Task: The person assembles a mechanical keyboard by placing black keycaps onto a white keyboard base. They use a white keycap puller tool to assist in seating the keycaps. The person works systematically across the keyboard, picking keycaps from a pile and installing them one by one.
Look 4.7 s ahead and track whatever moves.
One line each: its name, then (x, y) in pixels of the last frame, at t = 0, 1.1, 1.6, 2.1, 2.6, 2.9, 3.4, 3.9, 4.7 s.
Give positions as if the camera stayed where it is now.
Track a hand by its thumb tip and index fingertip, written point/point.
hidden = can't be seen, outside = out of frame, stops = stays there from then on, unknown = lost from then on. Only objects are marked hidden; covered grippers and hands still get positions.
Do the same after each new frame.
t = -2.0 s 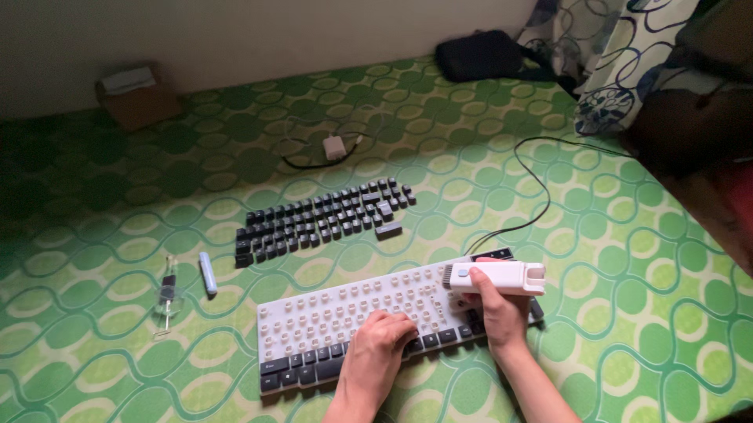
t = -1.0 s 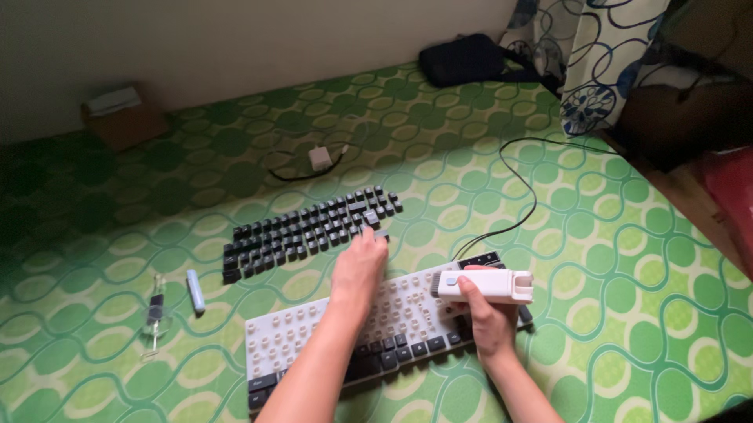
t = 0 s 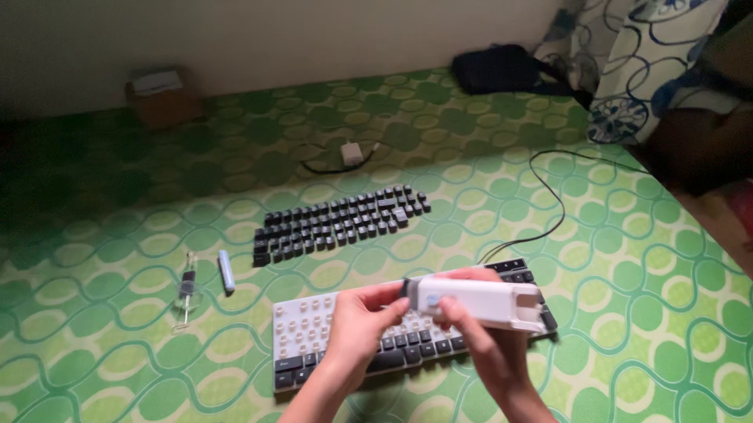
white cleaning brush tool: (476, 302) (437, 295) (433, 289) (449, 277) (433, 298) (444, 288) (485, 291) (464, 291) (462, 293)
long black keycap: (406, 289) (373, 301) (369, 295) (385, 314) (382, 309) (394, 304) (416, 310) (443, 325) (445, 323)
left hand: (411, 301)/(414, 290) (369, 300)/(376, 298) (377, 308)/(375, 279) (379, 319)/(391, 302) (381, 313)/(392, 299) (387, 310)/(399, 296) (413, 326)/(412, 308) (434, 335)/(435, 327) (431, 334)/(436, 331)
right hand: (447, 302)/(449, 281) (415, 309)/(414, 290) (410, 294)/(413, 267) (427, 285)/(426, 264) (403, 310)/(408, 289) (418, 295)/(424, 276) (468, 292)/(467, 289) (453, 316)/(461, 300) (456, 317)/(463, 292)

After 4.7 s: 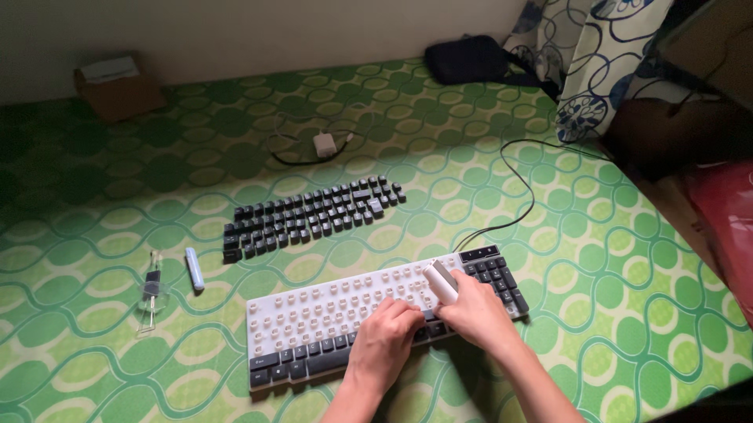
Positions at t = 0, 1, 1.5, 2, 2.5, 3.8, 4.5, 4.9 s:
white cleaning brush tool: (444, 283) (447, 281) (442, 285) (449, 288) (426, 272) (326, 327) (360, 268) (348, 272)
long black keycap: (428, 315) (432, 316) (434, 317) (421, 332) stops
medium-wide black keycap: (233, 255) (233, 255) (233, 255) (233, 255) (235, 254) (246, 302) (277, 301) (261, 295)
left hand: (415, 326)/(419, 322) (421, 320)/(421, 315) (421, 318)/(423, 309) (298, 282)/(305, 275) (237, 262)/(232, 257) (255, 311)/(251, 295) (273, 308)/(284, 303) (257, 298)/(270, 296)
right hand: (439, 307)/(445, 282) (436, 309)/(443, 286) (437, 313)/(451, 284) (443, 316)/(453, 288) (392, 264)/(403, 260) (299, 348)/(312, 313) (335, 280)/(341, 258) (320, 282)/(328, 260)

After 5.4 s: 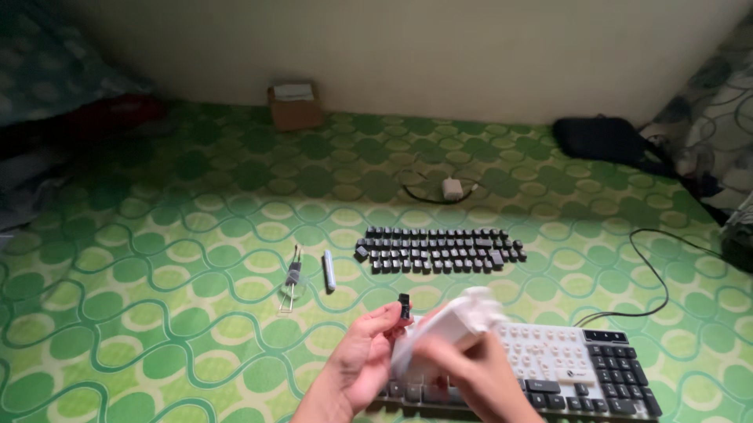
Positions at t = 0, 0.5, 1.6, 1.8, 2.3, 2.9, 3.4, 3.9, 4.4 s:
white cleaning brush tool: (445, 335) (487, 315) (510, 341) (510, 340) (511, 342) (509, 343) stops
medium-wide black keycap: (404, 307) (408, 304) (383, 360) (383, 359) (383, 355) stops
small black keycap: (376, 267) (376, 267) (376, 267) (376, 267) (376, 267) (376, 267) (376, 267) (376, 267) (389, 283)
left hand: (393, 307)/(405, 310) (399, 303)/(407, 306) (373, 362)/(379, 348) (372, 363)/(378, 350) (375, 362)/(380, 344) (371, 362)/(374, 344) (371, 348)/(373, 353) (371, 281)/(373, 276) (375, 266)/(371, 260)
right hand: (424, 344)/(425, 324) (465, 314)/(469, 297) (495, 336)/(495, 325) (495, 336)/(495, 324) (496, 338)/(495, 326) (493, 338)/(492, 327) stops

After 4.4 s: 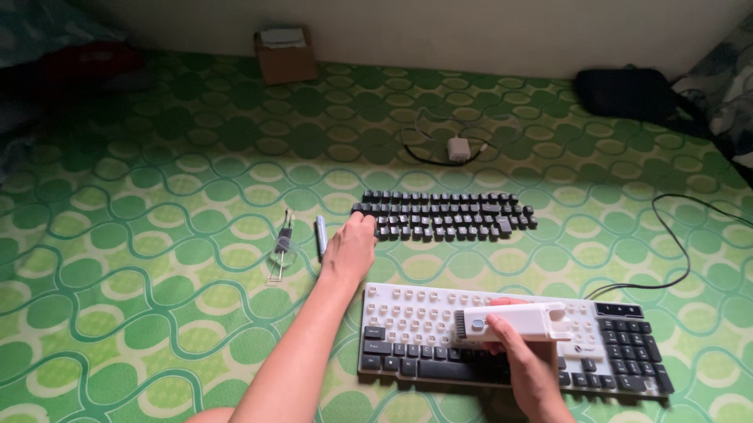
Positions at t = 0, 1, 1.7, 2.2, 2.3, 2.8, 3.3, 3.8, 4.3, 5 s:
white cleaning brush tool: (512, 323) (519, 318) (497, 334) (491, 319) (472, 332) (539, 315) (537, 315) (538, 317) (537, 315) (531, 316)
small black keycap: (388, 257) (428, 313) (429, 307) (424, 304) (405, 308) hidden hidden hidden hidden (391, 335)
left hand: (373, 237)/(369, 230) (419, 315)/(429, 300) (420, 317)/(430, 303) (413, 317)/(420, 299) (404, 317)/(407, 300) (391, 344)/(394, 337) (381, 333)/(388, 337) (386, 337)/(390, 333) (383, 331)/(392, 326) (381, 242)/(377, 238)
right hand: (495, 319)/(495, 305) (503, 317)/(497, 297) (470, 334)/(476, 309) (473, 314)/(470, 298) (459, 334)/(452, 320) (524, 306)/(519, 297) (522, 306)/(514, 298) stops

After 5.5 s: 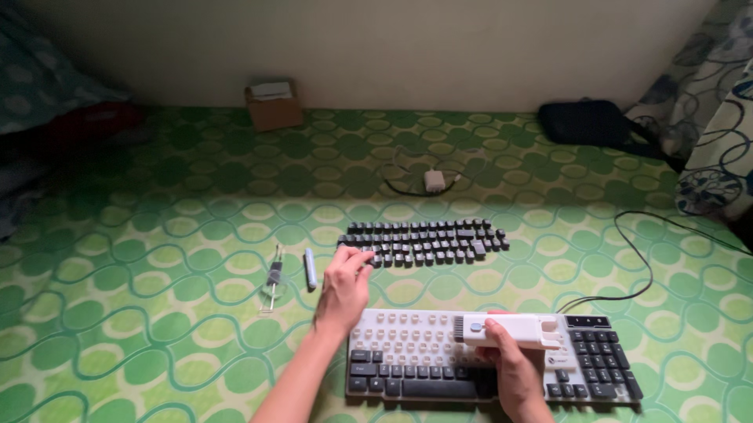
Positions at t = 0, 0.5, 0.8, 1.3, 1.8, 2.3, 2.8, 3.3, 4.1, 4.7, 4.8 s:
white cleaning brush tool: (507, 330) (496, 311) (477, 318) (466, 324) (468, 321) (468, 327) (505, 324) (508, 332) stops
small black keycap: (369, 262) (415, 324) (403, 309) (412, 309) (413, 313) (413, 316) (407, 324) (394, 361) stops
left hand: (368, 265)/(372, 252) (408, 329)/(416, 314) (398, 314)/(406, 300) (406, 312)/(417, 300) (416, 318)/(421, 303) (413, 322)/(420, 308) (402, 327)/(406, 315) (387, 364)/(392, 358) (386, 356)/(386, 361) (372, 287)/(371, 275) (374, 278)/(373, 266)
right hand: (493, 324)/(490, 316) (481, 312)/(481, 288) (459, 316)/(456, 298) (448, 326)/(442, 314) (456, 322)/(448, 314) (453, 326)/(448, 320) (488, 315)/(482, 310) (490, 324)/(488, 316) (490, 329)/(489, 320) stops

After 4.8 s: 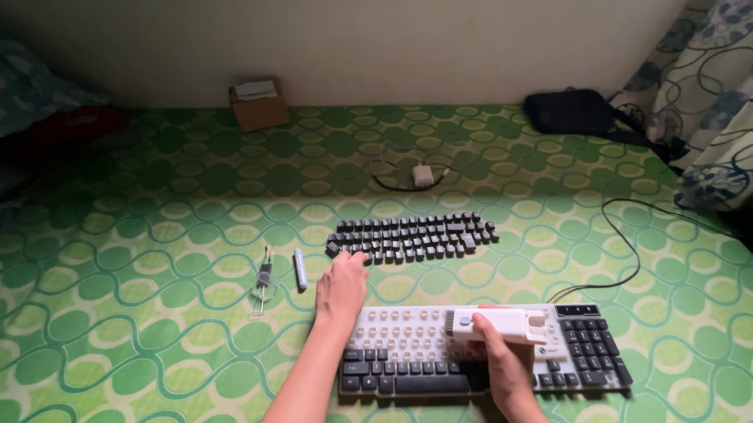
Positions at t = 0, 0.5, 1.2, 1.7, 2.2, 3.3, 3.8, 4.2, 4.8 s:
white cleaning brush tool: (498, 324) (495, 324) (480, 325) (494, 329) (466, 353) (509, 321) (509, 327) stops
small black keycap: (367, 258) (370, 257) (390, 287) (413, 321) (407, 321) (391, 353) (392, 358) (393, 363) (394, 370)
left hand: (365, 272)/(363, 260) (371, 263)/(367, 256) (408, 316)/(421, 309) (403, 314)/(417, 307) (401, 313)/(416, 307) (399, 356)/(397, 353) (396, 356)/(392, 357) (393, 358)/(394, 356) (392, 357)/(396, 352)
right hand: (480, 317)/(481, 313) (478, 317)/(482, 309) (451, 334)/(457, 307) (467, 327)/(474, 306) (440, 357)/(443, 333) (490, 319)/(487, 308) (491, 325)/(489, 314) (488, 326)/(484, 318) (489, 327)/(484, 318)

